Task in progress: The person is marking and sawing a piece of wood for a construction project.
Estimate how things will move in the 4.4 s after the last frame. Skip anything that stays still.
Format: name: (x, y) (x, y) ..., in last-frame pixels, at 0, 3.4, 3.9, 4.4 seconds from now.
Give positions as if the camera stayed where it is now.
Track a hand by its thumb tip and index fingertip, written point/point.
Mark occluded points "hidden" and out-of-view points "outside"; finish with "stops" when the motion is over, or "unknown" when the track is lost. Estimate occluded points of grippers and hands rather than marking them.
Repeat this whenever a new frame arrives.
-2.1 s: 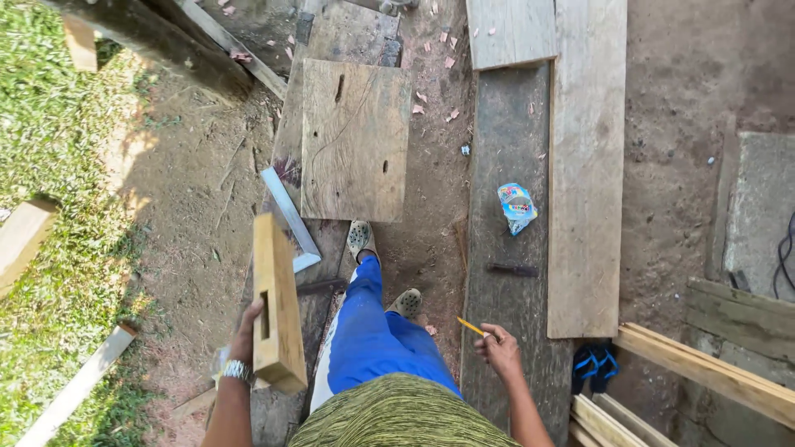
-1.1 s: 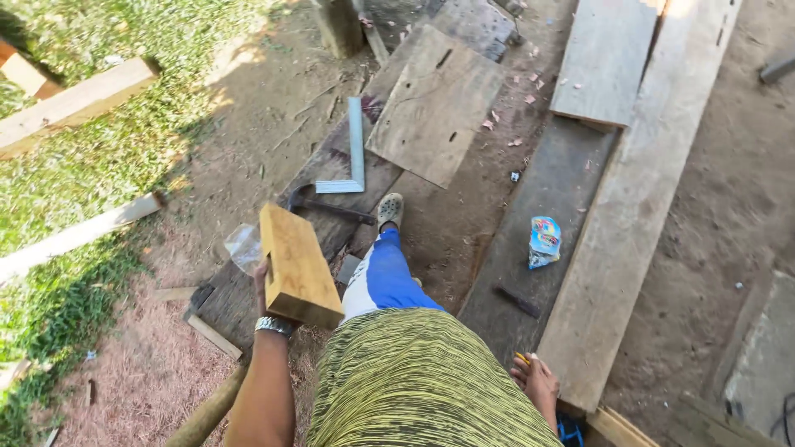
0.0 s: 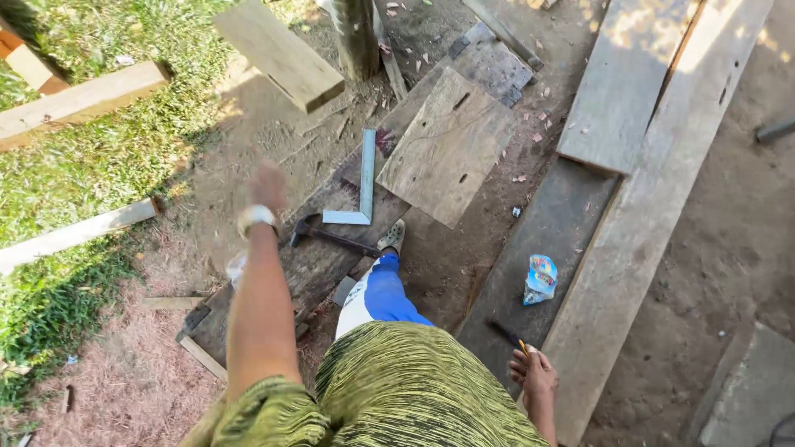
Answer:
thick wooden block with a slot: (278, 53) hidden (398, 104) (398, 104)
yellow pencil: (523, 346) (390, 399) (422, 431) outside
right hand: (530, 347)/(525, 346) (381, 405)/(361, 399) (363, 401)/(366, 393) outside

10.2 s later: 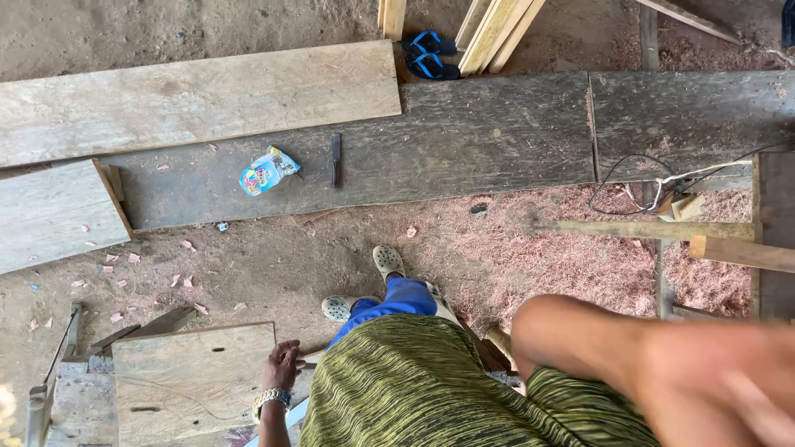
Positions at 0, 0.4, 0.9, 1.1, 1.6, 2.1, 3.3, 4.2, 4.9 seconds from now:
dark claw hammer: hidden hidden hidden hidden hidden (325, 435) (343, 421) (490, 428) outside
clear plastic bag: hidden hidden hidden hidden hidden (434, 424) (434, 424) (434, 424) (443, 394)
left hand: (297, 346)/(299, 341) (314, 350)/(315, 345) (369, 335)/(366, 331) (368, 344)/(364, 346) (367, 343)/(366, 345) (363, 335)/(367, 337) (357, 397)/(369, 394) (491, 400)/(506, 409) (442, 407)/(454, 409)
right hand: (670, 53)/(629, 60) (391, 265)/(400, 261) (432, 223)/(432, 223) (436, 229)/(434, 224) (414, 256)/(413, 254) (408, 272)/(415, 265) (303, 293)/(309, 288) (309, 272)/(311, 265) (316, 296)/(318, 290)

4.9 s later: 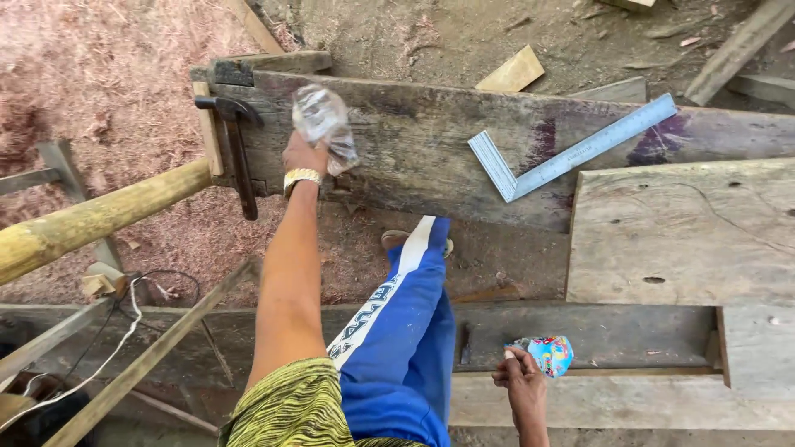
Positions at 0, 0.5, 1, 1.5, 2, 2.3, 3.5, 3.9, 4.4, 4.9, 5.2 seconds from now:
clear plastic bag: (323, 124) (236, 144) (236, 147) (236, 147) hidden hidden hidden hidden hidden hidden hidden
metal try square: (579, 153) (579, 153) (545, 145) (384, 83) hidden hidden hidden hidden hidden hidden hidden
short wooden board with holes and a curved line: (689, 233) (689, 233) (689, 233) (689, 233) (711, 233) (693, 250) (733, 271) (703, 265) (693, 255) (687, 277) (671, 272)
wooden frame bow saw: outside outside outside outside outside outside outside outside outside (775, 397) (763, 390)
left hand: (322, 141)/(302, 134) (332, 178)/(299, 156) (466, 181)/(482, 166) (408, 160)/(411, 135) (760, 192)/outside (766, 213)/outside (783, 225)/outside (784, 224)/outside (781, 222)/outside (783, 254)/outside (790, 257)/outside
right hand: (510, 354)/(505, 347) (503, 347)/(499, 340) (514, 357)/(509, 351) (531, 322)/(526, 318) (621, 288)/(602, 285) (599, 291)/(585, 292) outside outside (760, 418)/(747, 428) (732, 378)/(716, 381) (729, 381)/(709, 380)

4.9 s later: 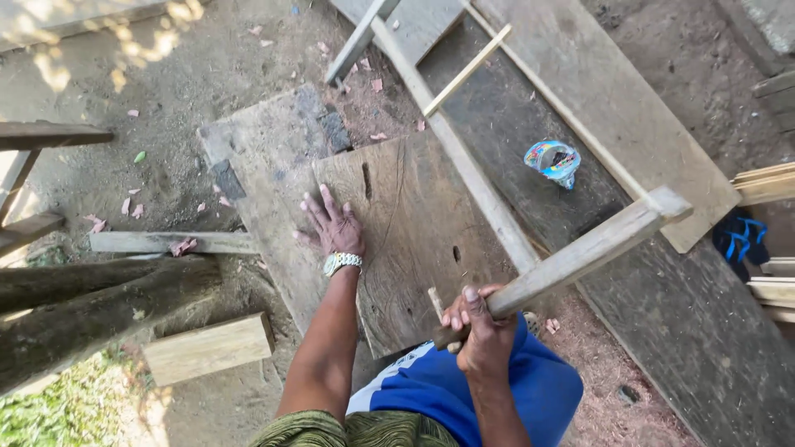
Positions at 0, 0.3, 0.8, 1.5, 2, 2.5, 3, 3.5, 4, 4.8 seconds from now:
short wooden board with holes and a curved line: (407, 242) (411, 243) (405, 233) (400, 218) (398, 213) (394, 208) stops
wooden frame bow saw: (460, 155) (462, 165) (461, 129) (454, 120) (453, 108) (443, 87) (439, 85) (435, 88) (450, 110) (426, 77)
left hand: (347, 206)/(322, 186) (345, 186)/(334, 159) (340, 156)/(328, 144) (350, 136)/(344, 132) (354, 128)/(346, 133) stops
right hand: (469, 293)/(481, 296) (474, 307)/(484, 314) (478, 272)/(486, 276) (465, 259)/(476, 252) (457, 239)/(469, 238) (441, 197)/(448, 199) (444, 191)/(450, 192) (438, 202)/(445, 202) (460, 254)/(471, 253) (423, 177)/(434, 177)

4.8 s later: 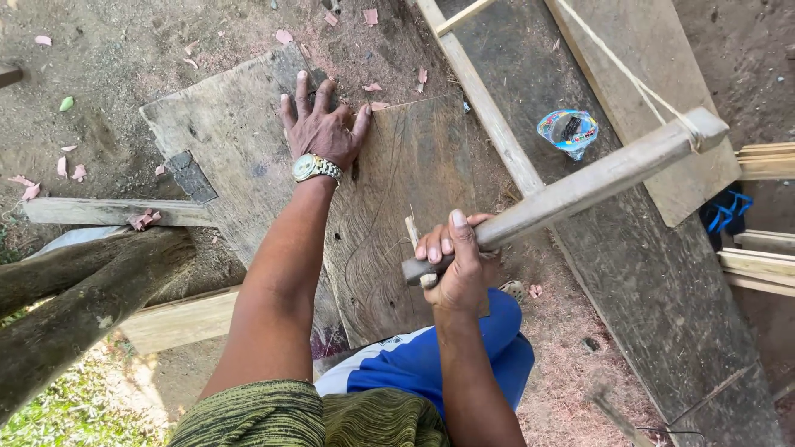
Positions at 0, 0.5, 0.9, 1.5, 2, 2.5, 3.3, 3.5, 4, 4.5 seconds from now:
wooden frame bow saw: (478, 89) (514, 172) (474, 95) (521, 192) (474, 83) (519, 156) (517, 166) (489, 118) (528, 137) (483, 58)
left hand: (368, 111)/(353, 122) (367, 111)/(353, 124) (367, 110)/(351, 125) (365, 110)/(351, 121) (365, 110)/(352, 119) (364, 109)/(352, 120) (365, 108)/(352, 118) (367, 108)/(352, 117) (359, 115)/(350, 116) (351, 119)/(342, 120)
right hand: (459, 221)/(473, 222) (513, 381)/(524, 378) (458, 237)/(470, 237) (525, 399)/(536, 395) (452, 204)/(465, 203) (531, 368)/(545, 340) (526, 368)/(537, 346) (478, 272)/(487, 262) (492, 317)/(507, 302) (447, 191)/(457, 187)

